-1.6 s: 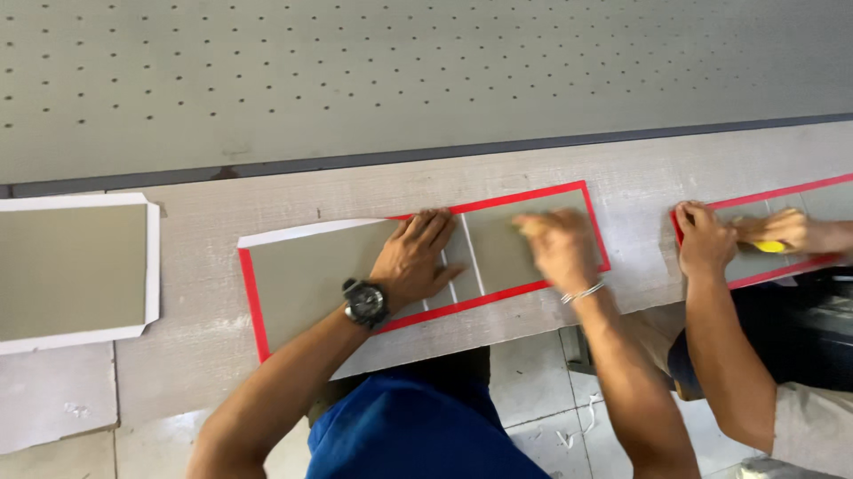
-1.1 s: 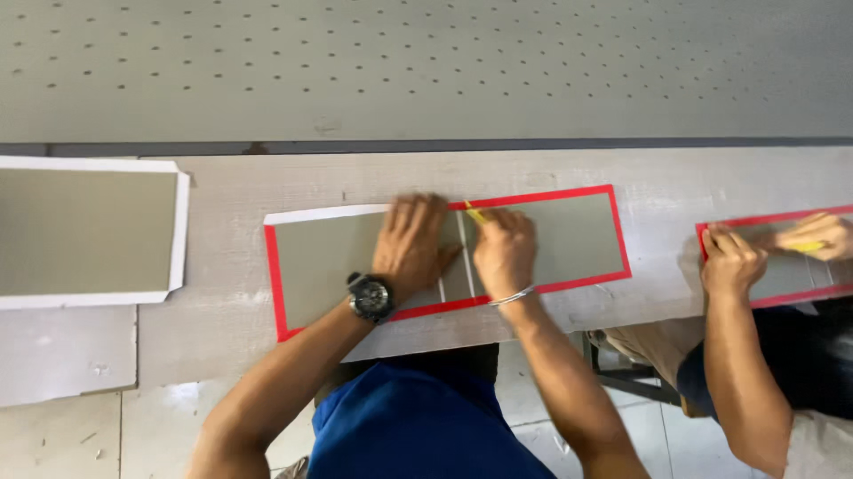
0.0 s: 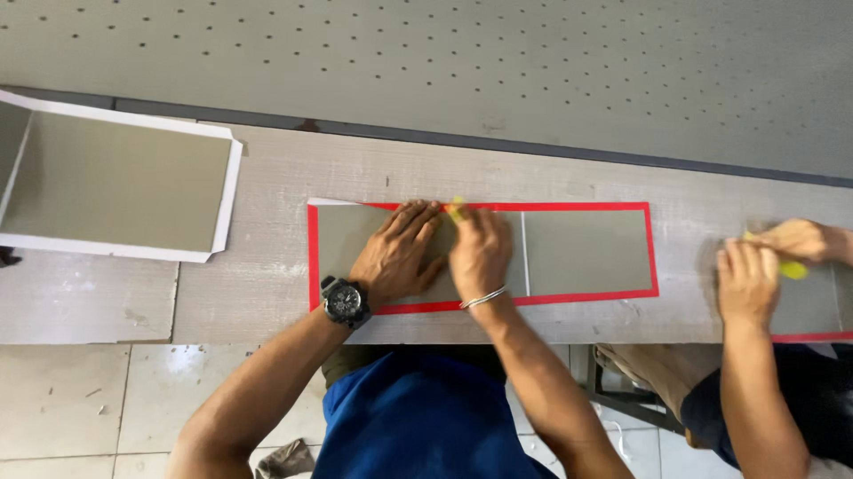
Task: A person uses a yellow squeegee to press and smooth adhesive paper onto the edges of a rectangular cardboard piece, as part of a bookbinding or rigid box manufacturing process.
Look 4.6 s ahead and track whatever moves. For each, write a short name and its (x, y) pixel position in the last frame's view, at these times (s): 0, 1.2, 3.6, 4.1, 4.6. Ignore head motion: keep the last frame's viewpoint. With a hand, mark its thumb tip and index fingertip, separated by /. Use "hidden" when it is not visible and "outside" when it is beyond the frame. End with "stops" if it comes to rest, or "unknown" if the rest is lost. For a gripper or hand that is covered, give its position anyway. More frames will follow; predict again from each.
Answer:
yellow plastic squeegee: (457, 212) (450, 198) (533, 97) (504, 152) (599, 177)
gray cardboard with red paper cover: (485, 255) (330, 329) outside outside outside
gray cardboard with red paper cover: (104, 178) (104, 178) hidden (19, 28) (165, 118)
left hand: (444, 269)/(442, 226) (353, 259)/(352, 236) unknown
right hand: (472, 229)/(466, 217) (455, 212)/(459, 209) (538, 105)/(548, 97) (500, 163)/(509, 151) (598, 187)/(593, 170)

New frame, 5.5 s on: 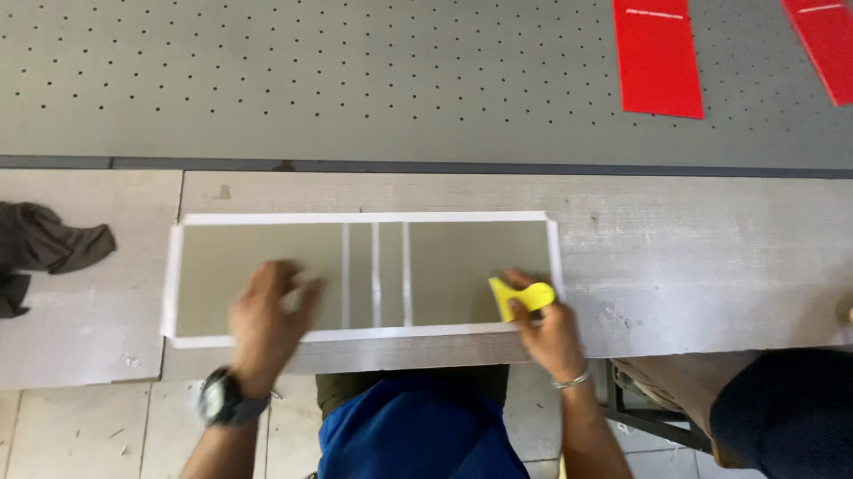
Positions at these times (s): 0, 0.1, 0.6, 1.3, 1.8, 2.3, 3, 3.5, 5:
yellow plastic squeegee: (520, 297) (578, 284) (618, 308) (567, 284) (548, 300) (586, 264) (560, 182) (562, 249) (565, 215)
gray cardboard with red paper cover: (367, 275) (390, 272) (388, 274) (386, 272) (386, 272) (387, 269) (392, 272) (389, 275) (413, 268)
left hand: (317, 289)/(298, 282) (384, 275)/(382, 255) (559, 255)/(603, 238) (575, 240)/(581, 248) (576, 232)/(573, 233) (562, 194)/(569, 196) (519, 265)/(492, 205) (508, 275)/(495, 228) (444, 261)/(433, 219)
right hand: (516, 306)/(515, 282) (570, 296)/(575, 280) (605, 316)/(614, 313) (562, 295)/(560, 288) (549, 315)/(547, 300) (584, 269)/(579, 265) (558, 209)/(558, 187) (576, 267)/(558, 255) (564, 226)/(565, 220)

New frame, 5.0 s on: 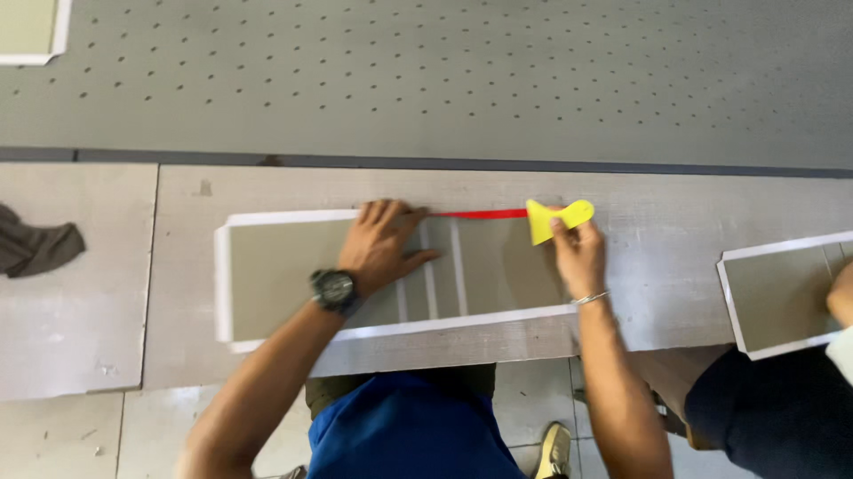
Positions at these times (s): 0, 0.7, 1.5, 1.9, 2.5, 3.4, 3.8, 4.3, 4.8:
yellow plastic squeegee: (557, 218) (605, 213) (465, 200) (443, 254) (392, 223) (328, 211) (582, 208) (541, 70) (528, 75)
gray cardboard with red paper cover: (407, 274) (461, 269) (463, 269) (465, 272) (471, 271) (463, 276) (467, 271) (467, 277) (481, 284)
gray cardboard with red paper cover: (29, 27) (29, 27) (29, 27) (29, 27) (29, 27) (29, 27) (29, 27) (290, 44) (343, 41)
left hand: (439, 267)/(427, 224) (467, 271)/(468, 232) (413, 270)/(397, 224) (401, 276)/(392, 235) (364, 263)/(360, 230) (292, 268)/(309, 243) (293, 266)/(319, 239) (286, 266)/(323, 243) (246, 114)/(228, 93)
right hand: (556, 230)/(557, 223) (590, 224)/(590, 220) (461, 216)/(454, 210) (455, 259)/(455, 253) (396, 235)/(398, 235) (332, 225)/(338, 214) (578, 214)/(586, 211) (532, 62)/(538, 69) (516, 73)/(537, 88)

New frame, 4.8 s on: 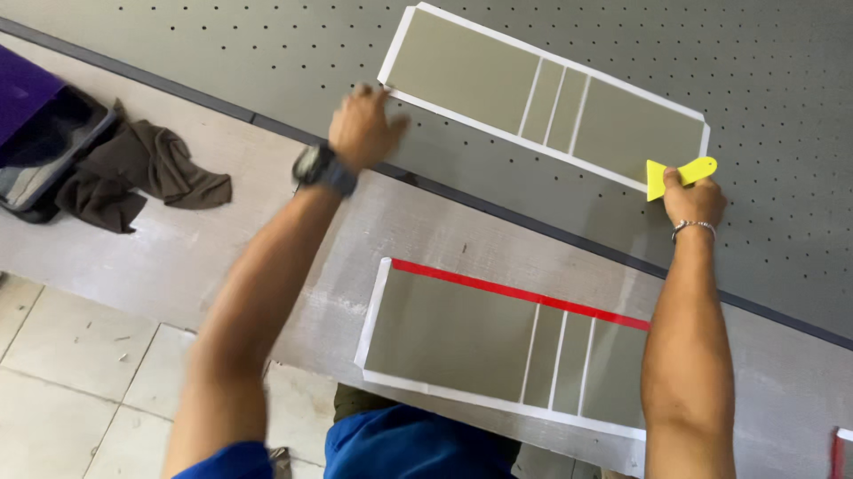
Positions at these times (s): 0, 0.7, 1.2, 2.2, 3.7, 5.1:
yellow plastic squeegee: (677, 174) (625, 202) (340, 243) outside (703, 450) (713, 407)
gray cardboard with red paper cover: (549, 357) (549, 357) (549, 357) (524, 352) (483, 347) (487, 351)
gray cardboard with red paper cover: (552, 105) (471, 122) (146, 156) (308, 220) stops
left hand: (414, 128)/(404, 103) (324, 42)/(295, 23) outside (612, 398)/(622, 313) (658, 383)/(693, 375) (697, 349)/(697, 354)
right hand: (667, 169)/(680, 189) (614, 205)/(626, 219) (339, 259)/(362, 257) outside (698, 453)/(706, 452) (691, 400)/(694, 393)

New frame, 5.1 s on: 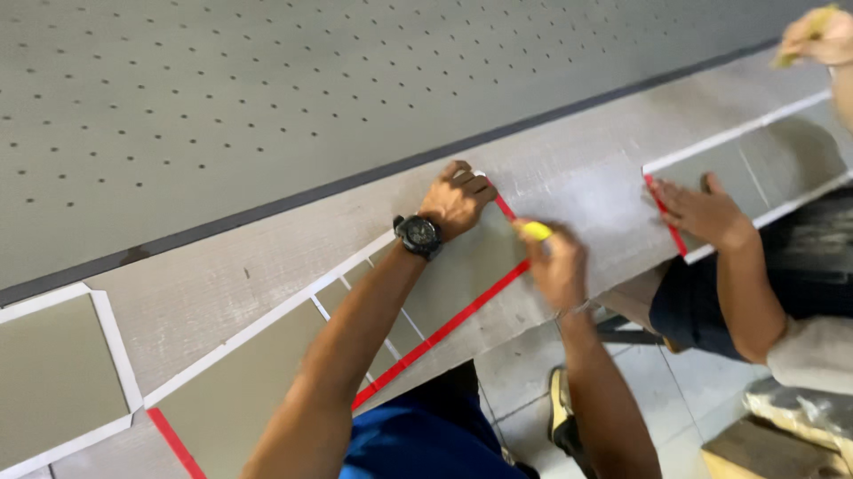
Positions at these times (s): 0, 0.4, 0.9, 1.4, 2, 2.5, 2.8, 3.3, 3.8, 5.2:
yellow plastic squeegee: (534, 230) (548, 255) (581, 190) (513, 224) (503, 231) (520, 247) (525, 246) (521, 228) (461, 244) (531, 178)
gray cardboard with red paper cover: (353, 326) (348, 321) (366, 302) (365, 300) (353, 302) (356, 300) (354, 297) (355, 299) (353, 299) (386, 295)
left hand: (496, 193)/(501, 196) (495, 186)/(501, 187) (519, 199)/(526, 166) (464, 275)/(445, 237) (457, 299)/(436, 246) (481, 292)/(472, 234) (483, 289)/(471, 239) (481, 287)/(466, 239) (460, 293)/(452, 245) (483, 266)/(463, 224)
right hand: (518, 238)/(516, 230) (540, 260)/(535, 252) (571, 201)/(578, 191) (512, 231)/(504, 226) (510, 244)/(489, 232) (532, 255)/(508, 246) (536, 267)/(513, 254) (532, 242)/(520, 231) (468, 262)/(464, 250) (528, 196)/(542, 182)

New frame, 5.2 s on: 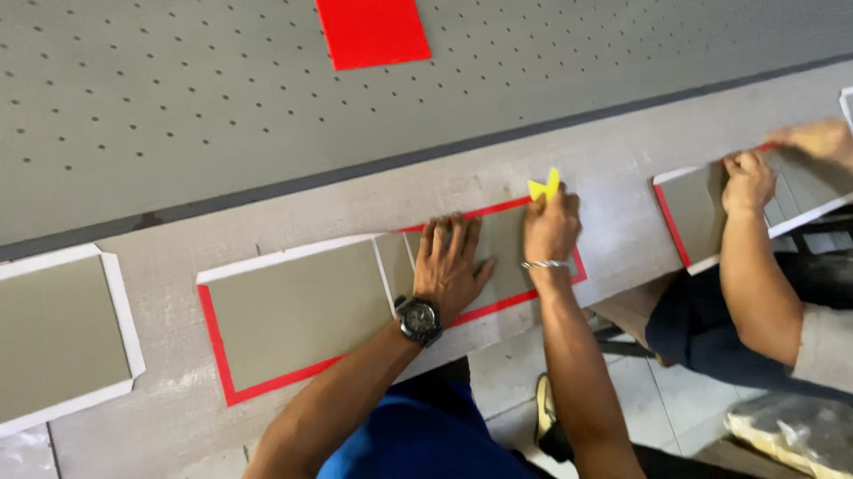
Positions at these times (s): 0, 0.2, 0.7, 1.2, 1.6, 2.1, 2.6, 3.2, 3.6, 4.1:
yellow plastic squeegee: (545, 186) (586, 187) (532, 182) (448, 222) (523, 167) (408, 197) (380, 278) (335, 245) (283, 298) (347, 228)
gray cardboard with red paper cover: (397, 289) (390, 286) (380, 314) (422, 264) (416, 267) (414, 266) (409, 273) (404, 271) (400, 275) (407, 278)
left hand: (493, 268)/(477, 225) (478, 272)/(467, 228) (396, 313)/(354, 262) (435, 259)/(407, 230) (418, 292)/(396, 241) (367, 294)/(325, 244) (356, 302)/(327, 262) (318, 307)/(299, 273) (258, 313)/(253, 284) (250, 315)/(251, 292)
right hand: (541, 203)/(556, 191) (580, 202)/(597, 194) (523, 194)/(524, 184) (463, 237)/(436, 228) (523, 183)/(518, 176) (409, 220)/(402, 214) (398, 275)/(372, 275) (350, 263)/(338, 254) (300, 301)/(280, 303) (358, 241)/(361, 228)

